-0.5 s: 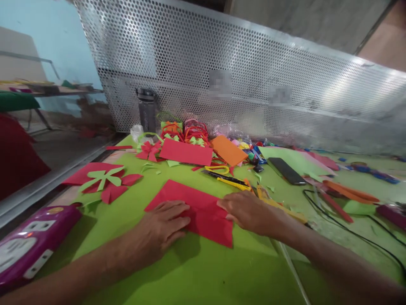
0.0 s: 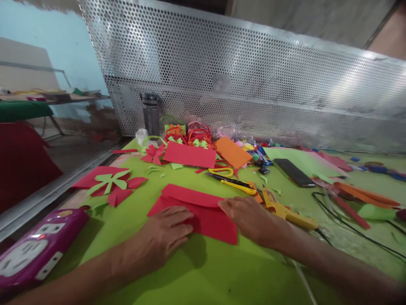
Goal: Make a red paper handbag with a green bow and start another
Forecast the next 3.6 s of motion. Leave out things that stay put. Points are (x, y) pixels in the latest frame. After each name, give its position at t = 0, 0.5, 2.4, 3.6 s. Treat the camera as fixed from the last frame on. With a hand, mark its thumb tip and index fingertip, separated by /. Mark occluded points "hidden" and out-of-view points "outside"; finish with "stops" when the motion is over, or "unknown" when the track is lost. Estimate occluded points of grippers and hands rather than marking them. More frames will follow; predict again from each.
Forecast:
creased red paper sheet: (199, 213) (199, 211) (189, 210) (179, 237)
left hand: (189, 234)/(195, 231) (193, 235)/(198, 220) unknown

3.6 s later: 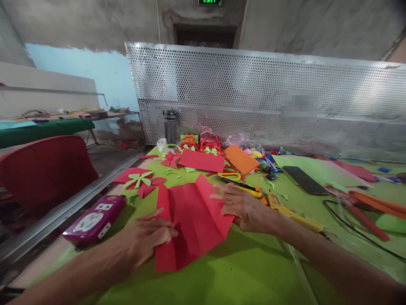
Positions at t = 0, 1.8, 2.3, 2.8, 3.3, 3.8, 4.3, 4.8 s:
creased red paper sheet: (192, 222) (203, 206) (204, 207) (206, 221) (206, 217) (203, 210) (205, 219) (207, 220)
right hand: (230, 213)/(224, 219) (233, 206)/(228, 194) (233, 220)/(229, 196) (239, 212)/(243, 181) (236, 229)/(235, 236) unknown

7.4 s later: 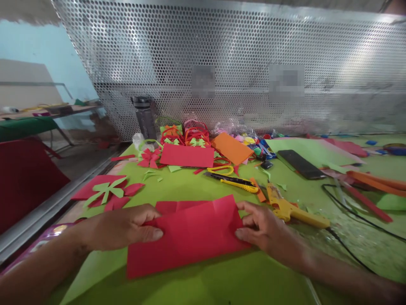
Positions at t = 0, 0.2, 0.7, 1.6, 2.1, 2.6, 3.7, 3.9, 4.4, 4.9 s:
creased red paper sheet: (192, 235) (193, 235) (190, 257) (207, 258) (212, 255) (218, 254) stops
left hand: (159, 228)/(159, 230) (163, 230)/(167, 215) (211, 224)/(210, 203) (216, 233)/(220, 217) (216, 232)/(222, 218) (222, 235)/(224, 217) (223, 232)/(223, 213) (223, 232)/(223, 212) (224, 232)/(224, 210) (227, 231)/(226, 210)
right hand: (233, 232)/(226, 212) (234, 226)/(232, 191) (238, 234)/(222, 198) (243, 236)/(238, 240) (239, 233)/(234, 234) (236, 226)/(230, 229) (237, 224)/(228, 225) (236, 223)/(227, 225) (237, 223)/(225, 222) (237, 221)/(226, 221)

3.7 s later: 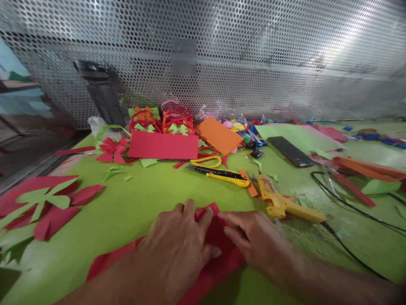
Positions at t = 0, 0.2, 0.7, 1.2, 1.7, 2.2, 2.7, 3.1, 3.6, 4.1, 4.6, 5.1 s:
creased red paper sheet: (204, 268) (204, 267) (205, 268) (205, 269) (205, 270) (205, 269) (206, 269) (207, 269) (203, 273) (199, 279) (169, 295) (174, 270)
left hand: (209, 242)/(209, 216) (209, 242)/(209, 214) (210, 241)/(210, 211) (214, 241)/(212, 212) (215, 240)/(212, 213) (214, 241)/(211, 214) (214, 243)/(210, 216) (217, 245)/(206, 223) (216, 246)/(199, 230) (222, 259)/(206, 221) (212, 266)/(210, 217) (166, 228)/(171, 229)
right hand: (226, 229)/(215, 230) (225, 229)/(214, 230) (226, 228)/(211, 227) (226, 226)/(213, 225) (226, 226)/(216, 230) (227, 226)/(217, 228) (225, 229)/(218, 230) (230, 216)/(221, 208) (222, 211)/(209, 201) (222, 250)/(210, 203) (223, 259)/(211, 204) (225, 252)/(212, 206)

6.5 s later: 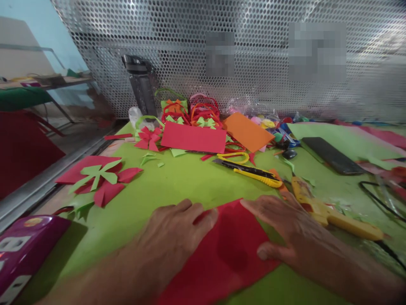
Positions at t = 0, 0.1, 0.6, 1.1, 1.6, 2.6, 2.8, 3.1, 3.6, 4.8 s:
creased red paper sheet: (206, 258) (206, 257) (207, 261) (212, 253) (206, 249) (200, 242) (201, 243) (202, 236) (210, 258) (198, 240)
left hand: (187, 233)/(208, 228) (192, 232)/(222, 220) (223, 247)/(225, 219) (235, 301)/(247, 252) outside/(228, 254) outside/(245, 290) outside/(246, 292) unknown
right hand: (255, 249)/(241, 206) (255, 249)/(239, 208) (249, 245)/(236, 218) (239, 249)/(242, 225) (238, 251)/(240, 221) (236, 260)/(238, 218) (237, 271)/(236, 215) (254, 260)/(244, 209) (261, 236)/(243, 215) (213, 251)/(204, 233)

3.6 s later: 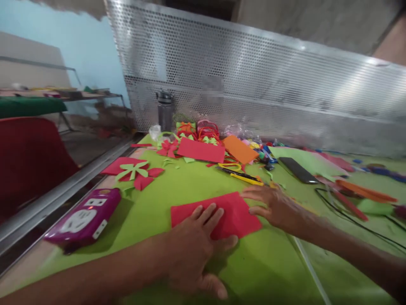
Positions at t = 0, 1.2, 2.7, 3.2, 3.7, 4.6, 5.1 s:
creased red paper sheet: (217, 220) (208, 212) (206, 211) (211, 202) (213, 202) (207, 202) (202, 197)
left hand: outside/(238, 235) (200, 242)/(217, 217) (214, 230)/(206, 229) unknown
right hand: (248, 209)/(237, 198) (217, 220)/(211, 212) (218, 211)/(217, 212) (223, 214)/(228, 215) (223, 215)/(229, 218) (223, 214)/(229, 218) (218, 209)/(222, 211)

